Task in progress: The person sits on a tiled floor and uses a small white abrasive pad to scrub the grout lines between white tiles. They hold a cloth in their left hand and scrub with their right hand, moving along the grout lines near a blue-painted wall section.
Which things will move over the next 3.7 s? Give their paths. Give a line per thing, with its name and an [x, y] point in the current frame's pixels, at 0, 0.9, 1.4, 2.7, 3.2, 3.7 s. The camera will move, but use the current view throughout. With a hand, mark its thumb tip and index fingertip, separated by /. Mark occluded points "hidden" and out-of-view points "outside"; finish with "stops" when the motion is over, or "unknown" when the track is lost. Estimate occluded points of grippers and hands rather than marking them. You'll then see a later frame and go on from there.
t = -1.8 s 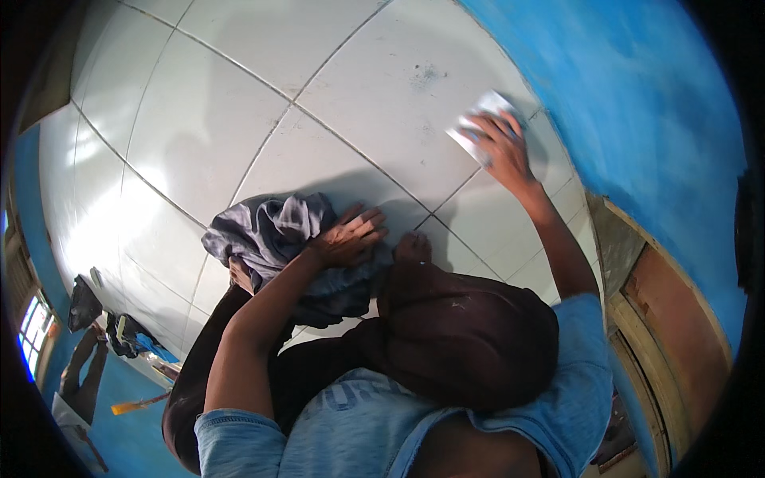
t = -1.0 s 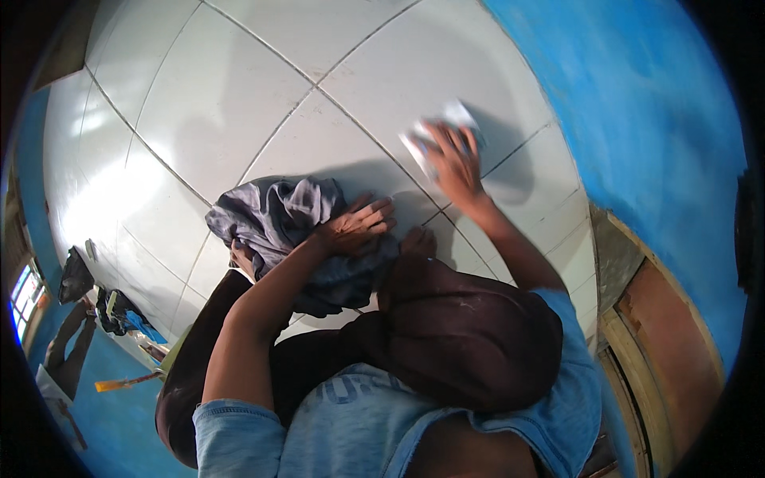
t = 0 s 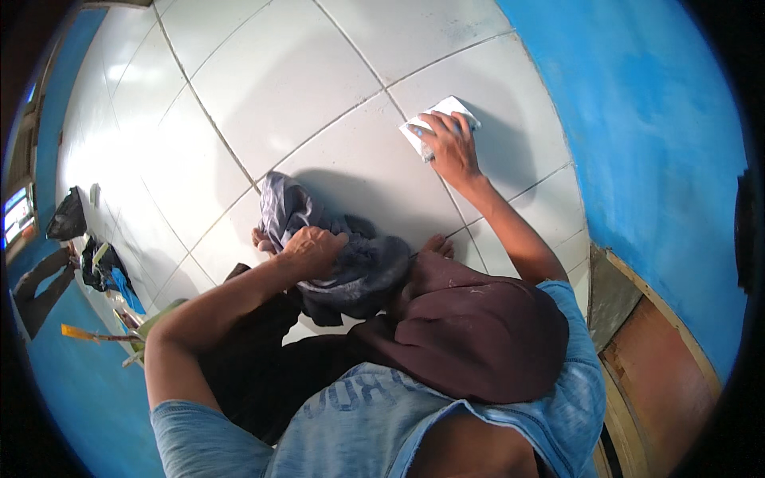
small white abrasive pad: [439, 125] [378, 112] [334, 161] [536, 137] [515, 77] [516, 87]
crumpled grey-purple cloth: [329, 249] [318, 254] [320, 251] [326, 224] stops
left hand: [332, 261]/[337, 244] [317, 276]/[320, 259] [324, 275]/[322, 260] [309, 85]/[304, 64] [322, 20]/[300, 7] [326, 23]/[301, 10]
right hand: [430, 147]/[410, 127] [373, 124]/[353, 109] [321, 179]/[308, 167] [540, 128]/[555, 128] [518, 72]/[537, 73] [516, 71]/[533, 72]

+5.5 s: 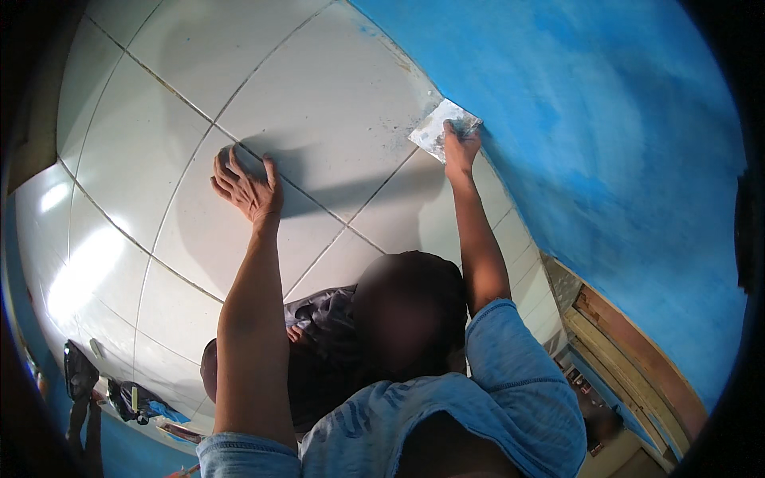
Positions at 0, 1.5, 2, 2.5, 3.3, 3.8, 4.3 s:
small white abrasive pad: [443, 129] [422, 104] [432, 114] [439, 153] [441, 128] [449, 143] [416, 95]
right hand: [446, 123]/[459, 114] [424, 100]/[440, 91] [433, 110]/[439, 101] [434, 146]/[441, 137] [446, 123]/[461, 116] [445, 131]/[459, 124] [416, 84]/[434, 76]

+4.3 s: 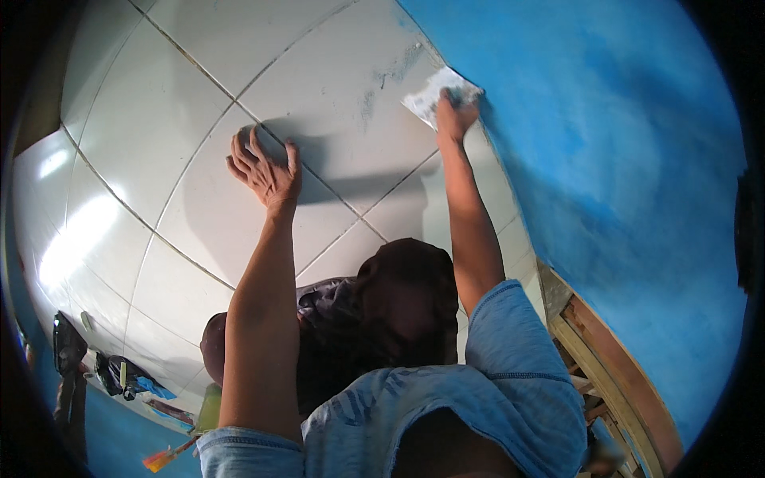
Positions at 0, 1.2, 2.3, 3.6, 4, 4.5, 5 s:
small white abrasive pad: [441, 98] [426, 85] [440, 121] [392, 60] [362, 14] [359, 27] [375, 49]
right hand: [443, 88]/[461, 82] [426, 76]/[444, 69] [457, 136]/[423, 120] [417, 69]/[380, 57] [388, 32]/[352, 15] [384, 39]/[348, 25] [393, 62]/[358, 47]

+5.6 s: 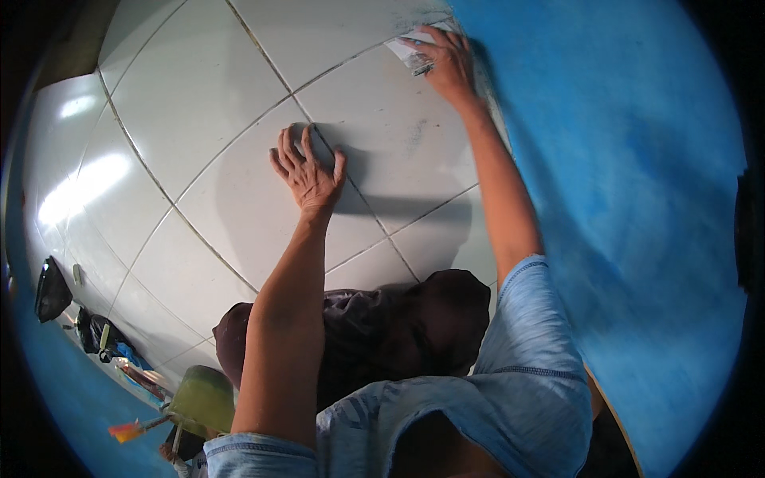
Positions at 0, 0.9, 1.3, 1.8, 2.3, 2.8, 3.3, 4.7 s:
small white abrasive pad: [420, 48] [453, 181] [386, 61] [406, 53] [483, 131] [484, 142] [484, 128] [437, 102]
right hand: [427, 63]/[404, 41] [449, 198]/[434, 174] [398, 75]/[373, 55] [413, 72]/[415, 51] [486, 124]/[494, 121] [490, 130]/[494, 129] [489, 121]/[495, 122] [412, 93]/[442, 73]

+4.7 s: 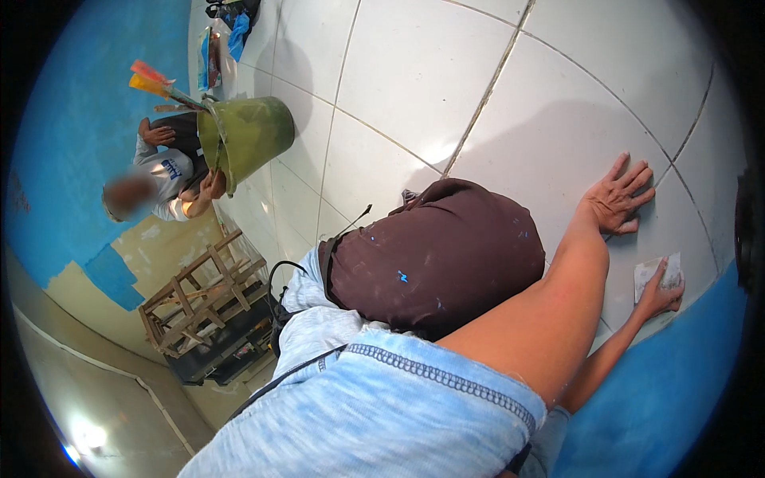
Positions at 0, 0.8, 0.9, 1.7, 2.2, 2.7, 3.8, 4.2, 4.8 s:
small white abrasive pad: [657, 280] [641, 290] [641, 297] [638, 292] [640, 288] [654, 311] [611, 295] [613, 297] [642, 312]
left hand: [643, 225]/[658, 192] [625, 221]/[637, 186] [625, 224]/[639, 189] [621, 215]/[636, 182] [620, 216]/[637, 183] [621, 215]/[637, 182] [619, 213]/[635, 180] stops
right hand: [662, 258]/[676, 277] [665, 280]/[666, 292] [669, 297]/[665, 302] [659, 305]/[653, 304] [655, 308]/[653, 302] [647, 348]/[650, 339] [596, 316]/[614, 318] [607, 309]/[629, 306] [644, 317]/[642, 336]

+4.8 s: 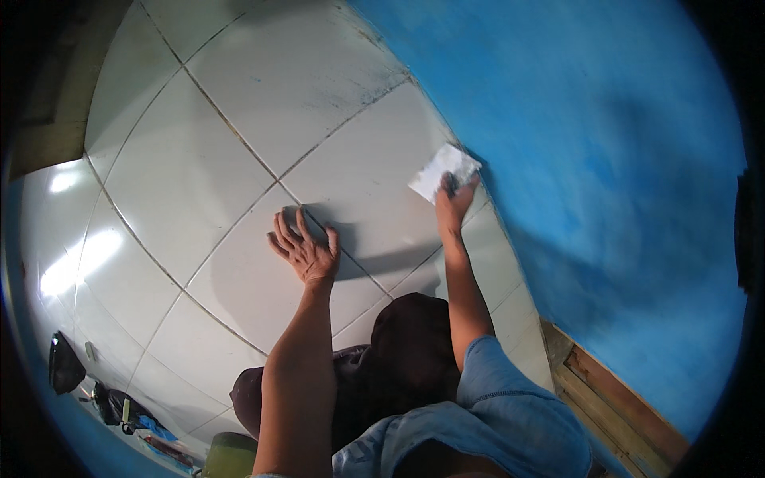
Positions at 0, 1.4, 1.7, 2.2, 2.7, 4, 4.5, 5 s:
small white abrasive pad: [443, 174] [418, 96] [414, 83] [416, 81] [402, 74] [397, 97] [408, 125] [389, 114]
right hand: [447, 174]/[472, 169] [415, 107]/[429, 90] [421, 98]/[424, 84] [426, 91]/[428, 78] [413, 81]/[417, 70] [396, 94]/[403, 84] [408, 119]/[414, 111] [388, 114]/[397, 102]

